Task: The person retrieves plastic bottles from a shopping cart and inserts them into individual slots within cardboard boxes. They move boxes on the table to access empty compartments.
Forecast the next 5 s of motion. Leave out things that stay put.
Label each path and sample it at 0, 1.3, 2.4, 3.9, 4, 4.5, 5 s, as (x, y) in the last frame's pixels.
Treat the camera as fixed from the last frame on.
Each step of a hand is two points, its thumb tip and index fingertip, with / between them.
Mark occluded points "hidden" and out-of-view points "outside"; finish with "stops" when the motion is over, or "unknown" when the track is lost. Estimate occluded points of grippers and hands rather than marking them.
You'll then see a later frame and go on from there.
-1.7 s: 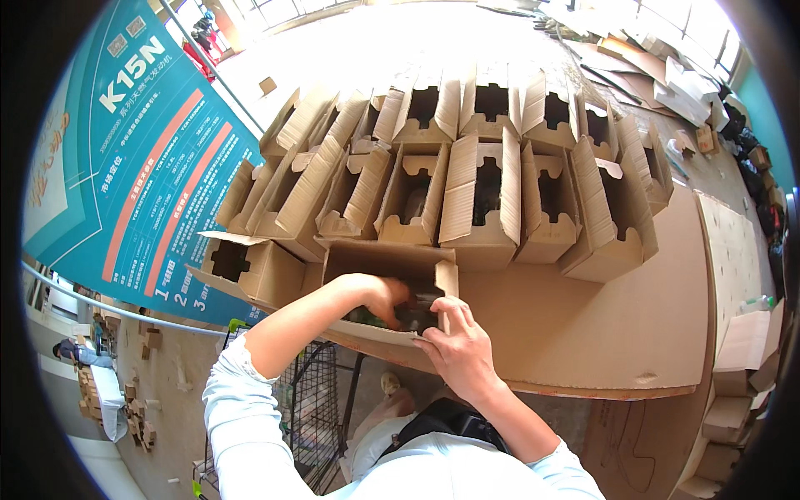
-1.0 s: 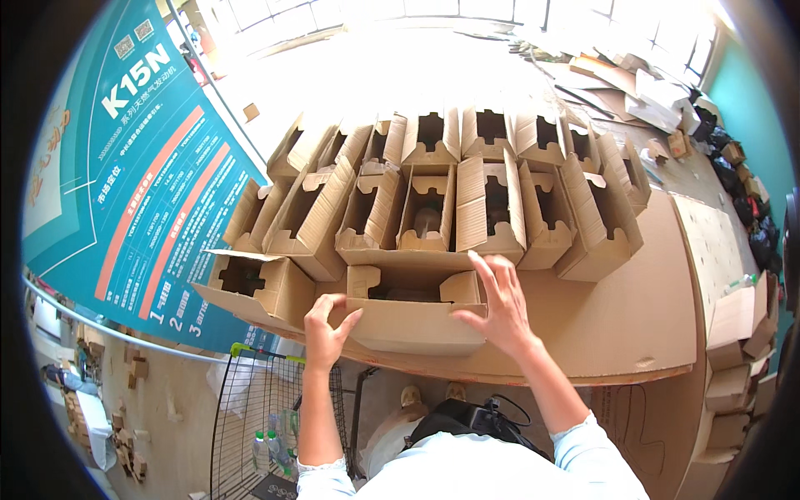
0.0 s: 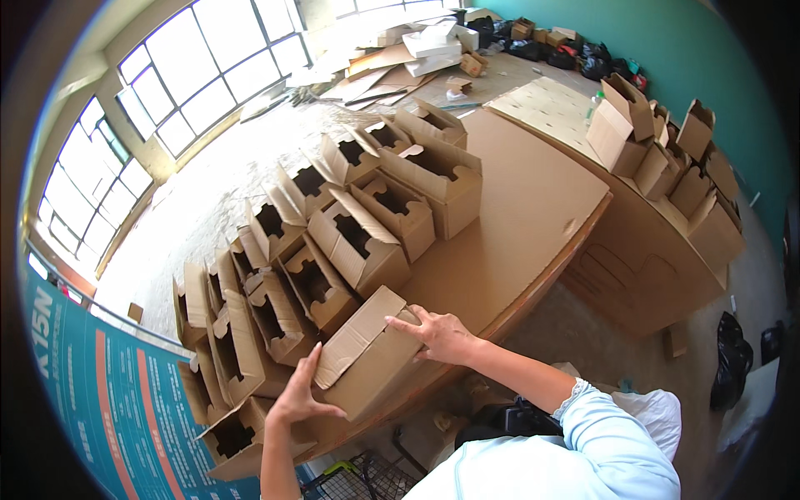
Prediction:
cardboard box with creased flaps: (369, 354) (514, 177) (498, 166) hidden hidden hidden (499, 172)
narrow cardboard box: (629, 105) (629, 105) (650, 82) (373, 339) (372, 340) (371, 353) (385, 367)
left hand: (346, 416)/(319, 342) (526, 223)/(517, 195) (498, 208)/(493, 183) outside outside outside outside
right hand: (417, 355)/(386, 318) (534, 197)/(528, 185) (653, 101)/(653, 96) (425, 315)/(411, 314) (420, 315)/(413, 312) (427, 326)/(416, 325) (436, 354)/(434, 347)

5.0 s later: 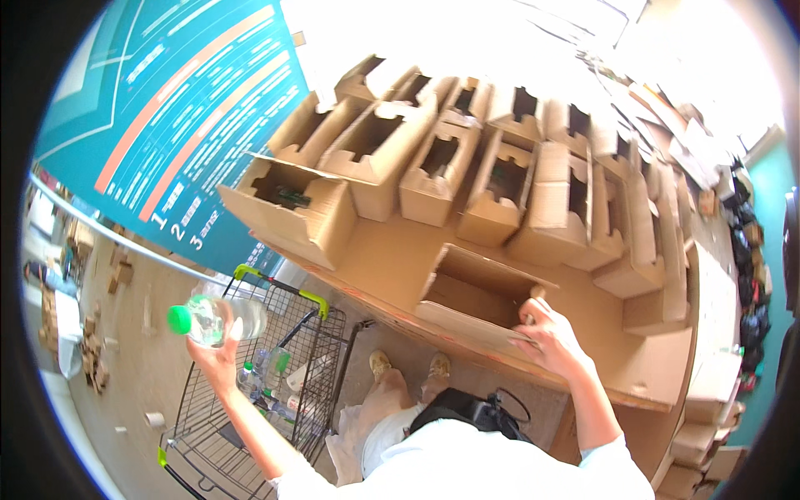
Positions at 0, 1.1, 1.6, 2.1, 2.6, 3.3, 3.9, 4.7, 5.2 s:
narrow cardboard box: (485, 304) (492, 304) (499, 298) (489, 288) (477, 300) (548, 326) (613, 308) (631, 312) (628, 307)
wide cardboard box: (712, 387) (712, 387) (712, 387) (712, 387) (712, 387) (712, 387) (714, 399) (754, 406) (499, 301)
clear bottle with green cap: (220, 319) (473, 312) (497, 300) hidden hidden hidden hidden hidden hidden
left hand: (240, 324)/(209, 303) (455, 304)/(457, 300) (467, 316)/(466, 276) (438, 295)/(433, 277) (437, 307)/(465, 267) (503, 337)/(544, 310) (573, 305)/(605, 284) (583, 320)/(615, 291) (457, 383)/(447, 336)
right hand: (515, 344)/(521, 338) (515, 344)/(520, 343) (520, 342)/(550, 310) (510, 316)/(548, 261) (490, 330)/(508, 290) (552, 351)/(565, 303) (714, 396)/(731, 400) (722, 444)/(728, 444) (553, 401)/(559, 399)

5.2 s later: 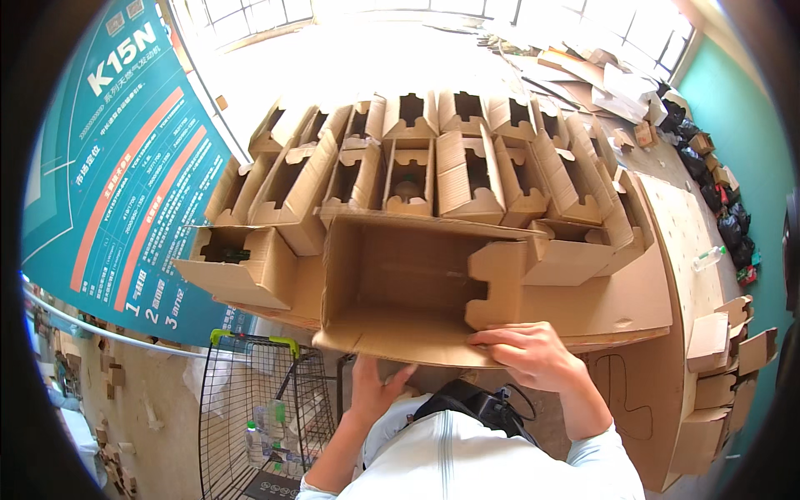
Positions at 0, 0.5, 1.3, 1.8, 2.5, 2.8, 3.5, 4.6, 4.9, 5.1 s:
wide cardboard box: (425, 287) (397, 275) (422, 258) (470, 241) (435, 288) (418, 281) (425, 282) (490, 251) (463, 275) (440, 290)
clear bottle with green cap: (254, 445) (254, 445) (256, 443) (263, 447) (262, 280) (425, 293) hidden hidden hidden hidden
clear bottle with green cap: hidden hidden (285, 420) (285, 420) hidden hidden hidden (293, 417) (219, 417) (174, 397)
left hand: (414, 374)/(387, 333) (391, 358)/(372, 330) (271, 445)/(258, 443) (278, 446)/(263, 439) (289, 342)/(245, 256) (416, 318)/(422, 289) (286, 280)/(288, 253) (302, 416)/(282, 409) (207, 416)/(206, 419) (146, 418)/(149, 395)
right hand: (501, 359)/(503, 355) (465, 325)/(431, 302) (485, 277)/(472, 270) (537, 265)/(532, 244) (505, 323)/(504, 322) (483, 325)/(489, 323) (495, 310)/(496, 303) (546, 277)/(551, 262) (533, 299)/(526, 289) (497, 309)/(490, 299)

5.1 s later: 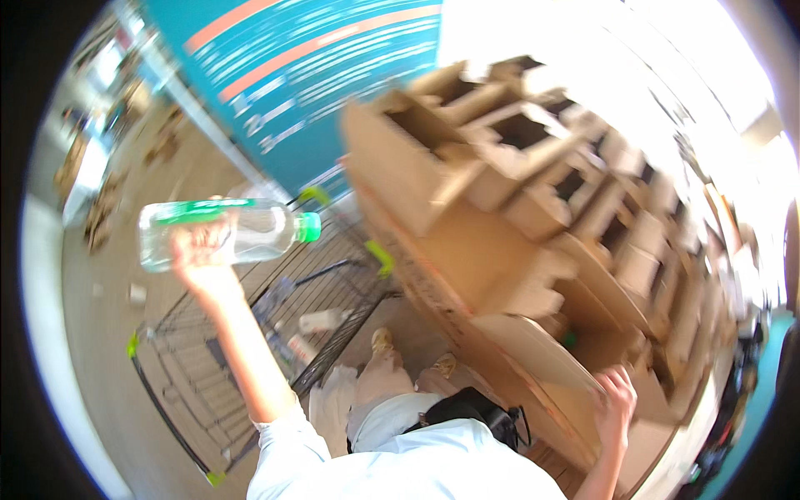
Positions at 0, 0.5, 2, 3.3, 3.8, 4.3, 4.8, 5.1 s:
wide cardboard box: (562, 337) (633, 346) (590, 325) (584, 321) (606, 335) (624, 354) hidden hidden
small cardboard box: outside outside outside outside outside outside (614, 339) (507, 289)
clear bottle with green cap: (228, 234) (568, 339) hidden hidden hidden hidden hidden hidden
left hand: (176, 242)/(199, 215) (561, 359)/(572, 325) (480, 336)/(542, 272) (529, 287)/(528, 260) (539, 312)/(563, 267) (558, 335)/(595, 291) (439, 326)/(439, 300) (289, 346)/(279, 329)
right hand: (591, 391)/(596, 381) (585, 393)/(596, 391) (545, 378)/(587, 323) outside outside unknown

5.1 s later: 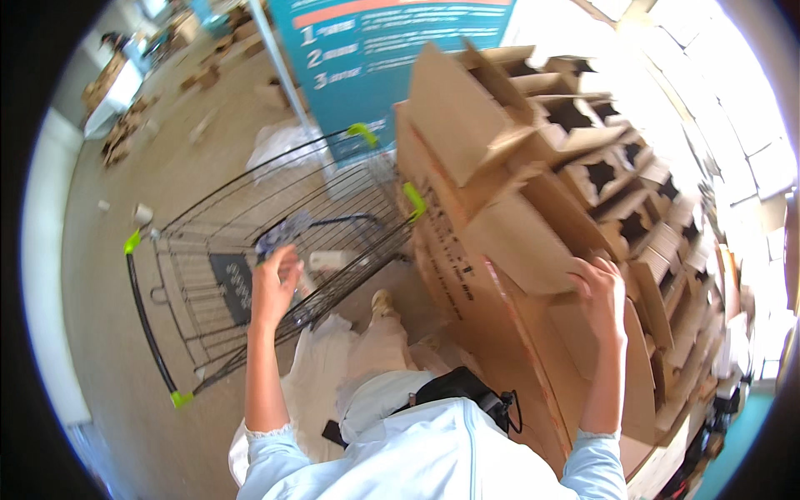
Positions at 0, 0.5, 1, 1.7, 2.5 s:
small cardboard box: (540, 234) (540, 233) (566, 251) (604, 256) (645, 207)
clear bottle with green cap: hidden (279, 304) (280, 301) (608, 179) (549, 221)
left hand: (301, 266)/(295, 248) (286, 306)/(273, 303) (291, 302)/(266, 301) (600, 237)/(618, 175) (523, 221)/(527, 176)
right hand: (574, 277)/(576, 261) (589, 302)/(590, 290) (599, 327)/(601, 310) (555, 310)/(555, 307) (545, 277)/(578, 263)

